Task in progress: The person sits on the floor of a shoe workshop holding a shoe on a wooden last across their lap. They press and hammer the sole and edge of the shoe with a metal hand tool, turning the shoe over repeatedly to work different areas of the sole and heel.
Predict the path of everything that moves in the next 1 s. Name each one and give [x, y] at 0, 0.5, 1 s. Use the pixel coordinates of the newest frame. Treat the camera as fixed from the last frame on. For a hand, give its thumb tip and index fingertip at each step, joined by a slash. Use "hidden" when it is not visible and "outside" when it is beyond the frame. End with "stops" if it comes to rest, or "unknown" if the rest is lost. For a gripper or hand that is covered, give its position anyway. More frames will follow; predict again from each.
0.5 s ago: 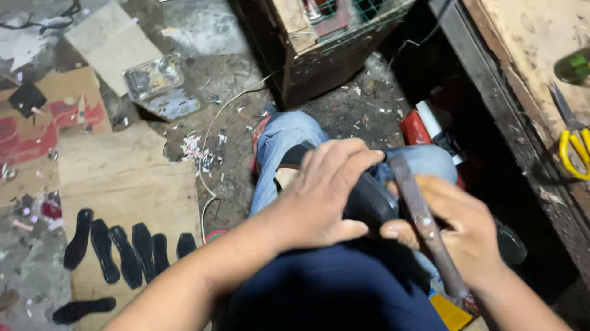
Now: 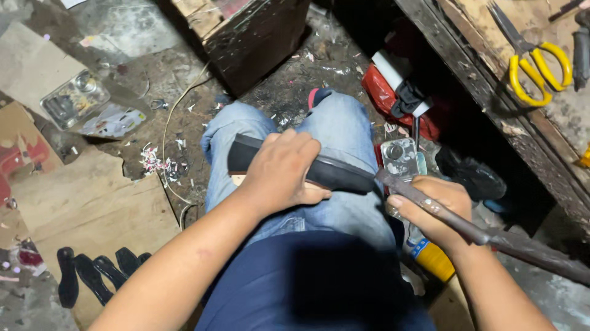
long metal hand tool: [479, 235] [458, 238] [452, 235]
right hand: [395, 202]/[401, 203] [377, 214]/[398, 211] [383, 216]/[401, 214]

